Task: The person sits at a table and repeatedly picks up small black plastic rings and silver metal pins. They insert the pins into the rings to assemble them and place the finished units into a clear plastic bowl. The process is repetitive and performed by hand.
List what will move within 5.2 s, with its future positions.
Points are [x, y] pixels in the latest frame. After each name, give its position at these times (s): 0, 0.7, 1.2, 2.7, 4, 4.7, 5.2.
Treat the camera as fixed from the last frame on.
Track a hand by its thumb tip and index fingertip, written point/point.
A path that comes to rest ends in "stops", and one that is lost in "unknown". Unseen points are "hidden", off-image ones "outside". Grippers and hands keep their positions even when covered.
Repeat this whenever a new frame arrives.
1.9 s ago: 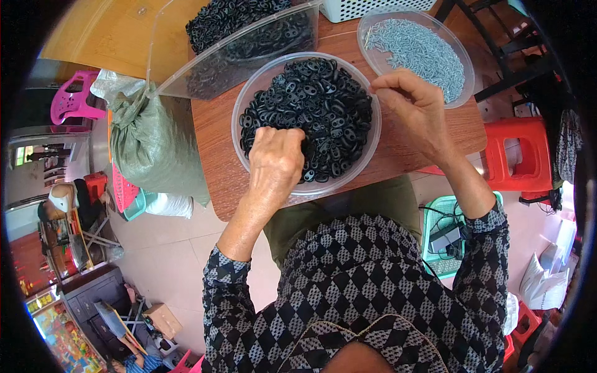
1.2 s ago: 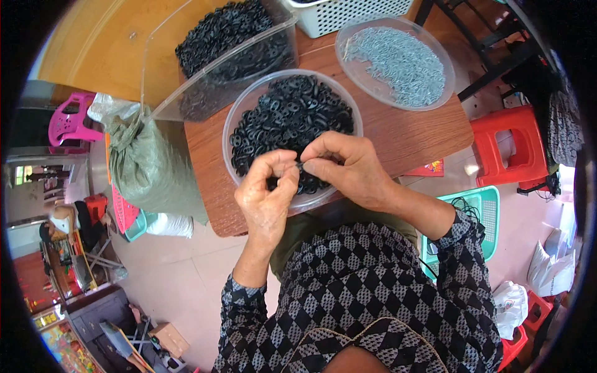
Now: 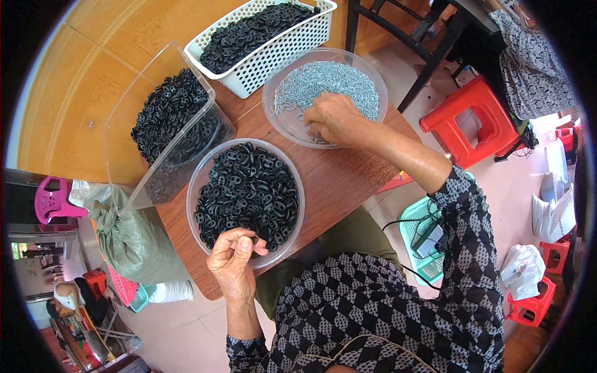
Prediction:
right hand: [316, 123]/[316, 124] [317, 129]/[319, 129] [313, 129]/[317, 128] [307, 110]/[311, 111] [259, 228]/[251, 216] [260, 229]/[252, 218] [258, 230]/[250, 222]

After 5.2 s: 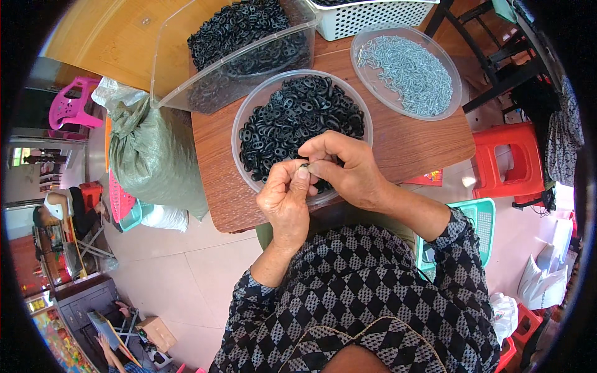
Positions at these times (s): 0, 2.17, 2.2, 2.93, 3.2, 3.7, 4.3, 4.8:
black plastic ring: [304, 166] [259, 165] [263, 165] [270, 158] [276, 151] [274, 146] [283, 148] [284, 144]
silver metal pin: hidden [264, 162] [266, 161] [274, 154] [281, 146] [279, 141] [284, 144] [280, 141]
left hand: [305, 166]/[308, 166] [258, 166]/[258, 161] [260, 165]/[259, 161] [269, 159]/[269, 153] [277, 153]/[275, 148] [274, 148]/[274, 145] [279, 150]/[279, 147] [281, 147]/[282, 143]
right hand: [313, 165]/[309, 154] [300, 169]/[303, 160] [300, 168]/[305, 158] [302, 160]/[295, 154] [300, 160]/[294, 154] [296, 175]/[293, 162] [300, 176]/[292, 158] [294, 176]/[290, 161]

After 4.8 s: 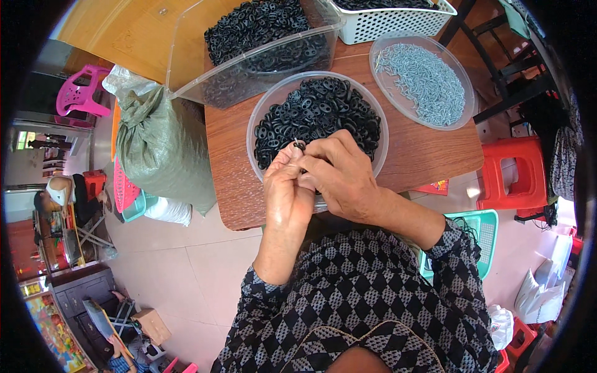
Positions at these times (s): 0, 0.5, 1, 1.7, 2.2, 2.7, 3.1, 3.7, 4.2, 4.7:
black plastic ring: [299, 145] [303, 143] [296, 144] [301, 163] [305, 165] [308, 165] [312, 161] [317, 162] stops
black plastic ring: hidden [308, 170] [309, 173] [320, 158] [319, 157] [314, 161] [315, 159] stops
silver metal pin: [296, 141] [298, 139] [293, 140] [308, 161] [311, 162] hidden hidden hidden hidden hidden
left hand: [296, 148]/[298, 144] [298, 145]/[302, 142] [288, 145]/[296, 142] [298, 164]/[300, 161] [301, 165]/[305, 162] [303, 166]/[308, 164] [310, 162]/[311, 153] [316, 164]/[312, 145] stops
right hand: [309, 177]/[307, 161] [324, 173]/[321, 154] [318, 178]/[319, 169] [326, 157]/[320, 155] [325, 157]/[315, 149] [323, 160]/[318, 154] [325, 157]/[322, 155] [329, 154]/[326, 151] [331, 153]/[328, 151] [329, 161]/[326, 154]

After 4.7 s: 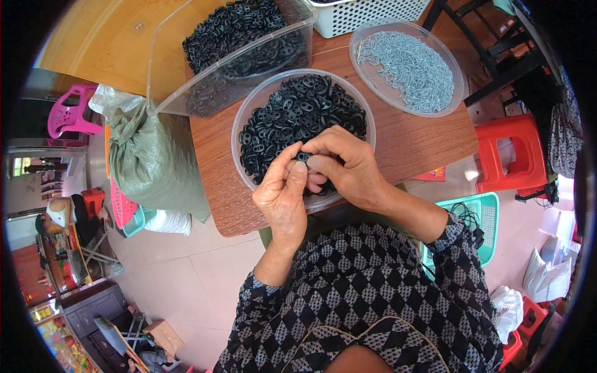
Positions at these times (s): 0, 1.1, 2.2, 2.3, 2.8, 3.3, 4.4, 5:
left hand: [303, 162]/[298, 143] [294, 164]/[290, 146] [293, 168]/[288, 148] [291, 166]/[287, 147] [297, 165]/[293, 148] [292, 169]/[287, 152] [291, 168]/[289, 150] [297, 167]/[293, 148]
right hand: [315, 161]/[311, 154] [314, 167]/[310, 151] [308, 154]/[310, 161] [308, 155]/[310, 160] [311, 155]/[314, 160] [309, 157]/[311, 162] [310, 173]/[307, 153] [311, 172]/[308, 151]

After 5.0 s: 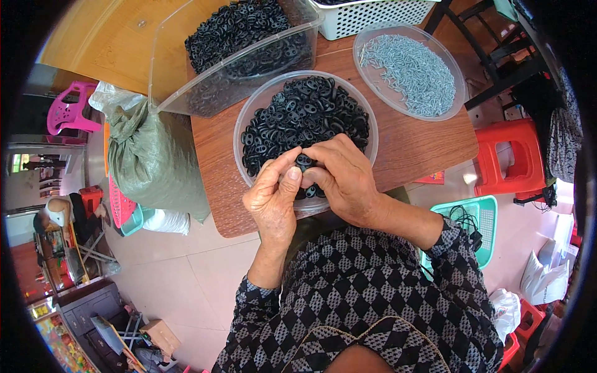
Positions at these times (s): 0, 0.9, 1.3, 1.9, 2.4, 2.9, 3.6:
black plastic ring: [305, 163] [303, 173] [304, 175] [305, 169] stops
black plastic ring: [305, 161] [303, 171] [304, 173] [305, 167] stops
left hand: [299, 168]/[296, 150] [298, 175]/[295, 159] [299, 180]/[296, 163] [301, 173]/[293, 153] [299, 176]/[290, 158] stops
right hand: [314, 173]/[312, 152] [314, 174]/[311, 163] [315, 174]/[311, 169] [312, 180]/[308, 157] stops

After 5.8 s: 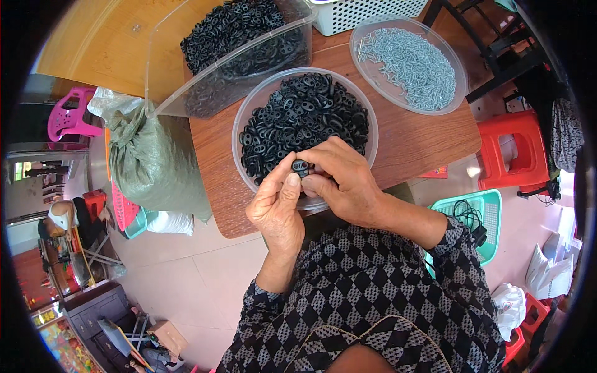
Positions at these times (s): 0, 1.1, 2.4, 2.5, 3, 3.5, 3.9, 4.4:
black plastic ring: [300, 169] [299, 172] [300, 170] [300, 170] [298, 172] [305, 160] [318, 149] hidden
black plastic ring: [300, 167] [299, 170] [300, 168] [300, 168] [298, 170] [305, 159] [318, 147] hidden
left hand: [296, 174]/[286, 155] [297, 180]/[287, 160] [298, 178]/[292, 161] [298, 177]/[292, 161] [297, 181]/[287, 165] [300, 166]/[297, 156] [311, 156]/[309, 142] [243, 177]/[232, 167]
right hand: [310, 178]/[306, 158] [308, 183]/[304, 159] [311, 180]/[305, 158] [311, 180]/[305, 158] [308, 182]/[303, 160] [313, 167]/[313, 151] [326, 153]/[325, 145] outside

